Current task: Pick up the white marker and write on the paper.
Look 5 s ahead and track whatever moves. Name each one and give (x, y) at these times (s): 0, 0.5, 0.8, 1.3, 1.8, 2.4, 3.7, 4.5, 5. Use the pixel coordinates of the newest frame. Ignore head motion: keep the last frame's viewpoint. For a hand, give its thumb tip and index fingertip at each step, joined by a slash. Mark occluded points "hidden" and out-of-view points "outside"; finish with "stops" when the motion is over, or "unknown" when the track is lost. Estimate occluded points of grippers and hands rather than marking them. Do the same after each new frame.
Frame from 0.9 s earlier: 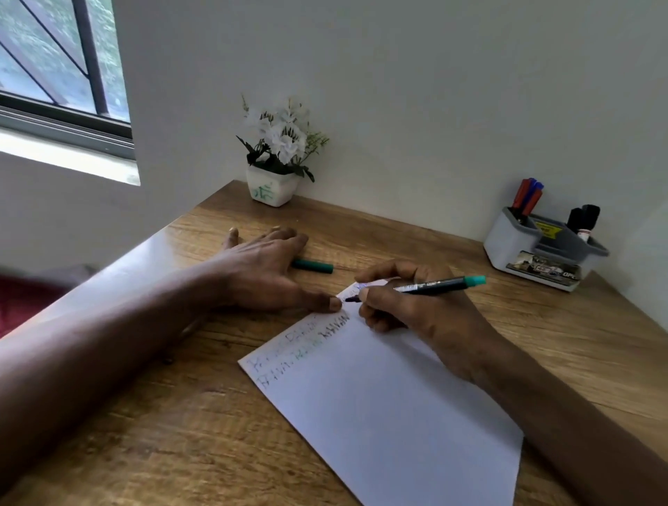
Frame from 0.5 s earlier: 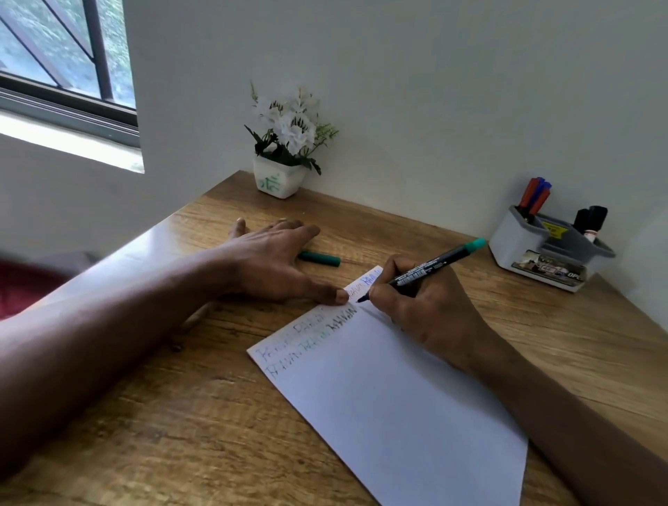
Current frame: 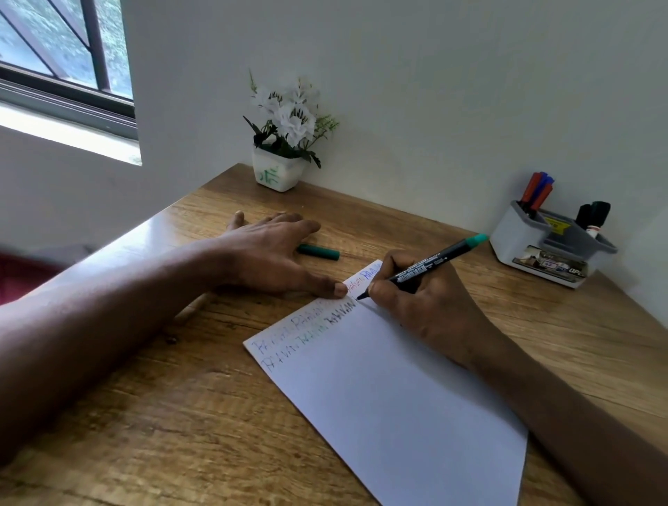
black marker with green end: (424, 267) (424, 269) (431, 263) (432, 262) (435, 264) (433, 263) (448, 257) (452, 249) (552, 188)
green marker cap: (318, 251) (318, 251) (318, 251) (318, 251) (318, 251) (318, 251) (348, 248) (381, 249) (548, 153)
left hand: (346, 286)/(322, 226) (346, 285)/(321, 226) (345, 285)/(322, 226) (344, 285)/(320, 226) (345, 283)/(321, 226) (345, 282)/(320, 227) (345, 251)/(357, 240) (373, 254)/(374, 248) (360, 273)/(342, 225)
right hand: (370, 286)/(380, 296) (368, 284)/(385, 296) (376, 280)/(392, 293) (378, 277)/(390, 290) (379, 278)/(393, 289) (382, 276)/(391, 287) (421, 253)/(401, 248) (403, 239)/(410, 256) (549, 187)/(511, 198)

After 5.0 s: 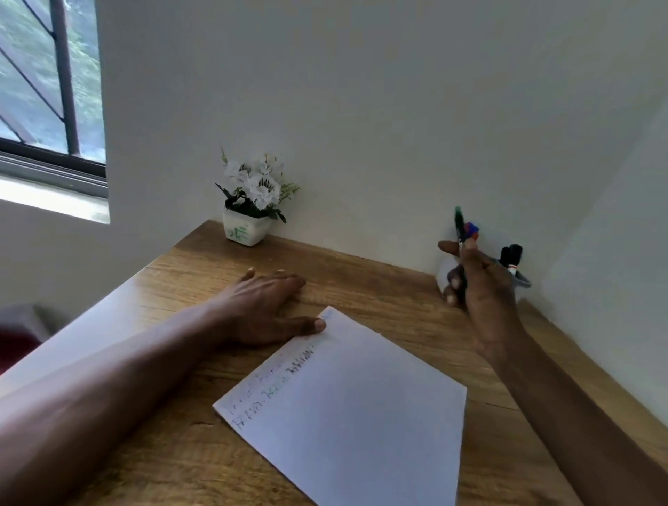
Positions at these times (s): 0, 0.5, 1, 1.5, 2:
black marker with green end: (461, 248) (532, 258) (513, 265) stops
green marker cap: (459, 219) (491, 235) (512, 246) (519, 249) (519, 249)
white sheet of paper: (350, 417) (350, 417) (350, 417) (350, 417) (337, 361)
left hand: (323, 320)/(306, 276) (325, 318)/(322, 293) (322, 316)/(326, 292) (340, 292)/(320, 270) (318, 344)/(329, 303)
right hand: (464, 243)/(439, 251) (541, 251)/(548, 255) (512, 263)/(527, 265) (416, 319)/(407, 295) (361, 350)/(350, 309)

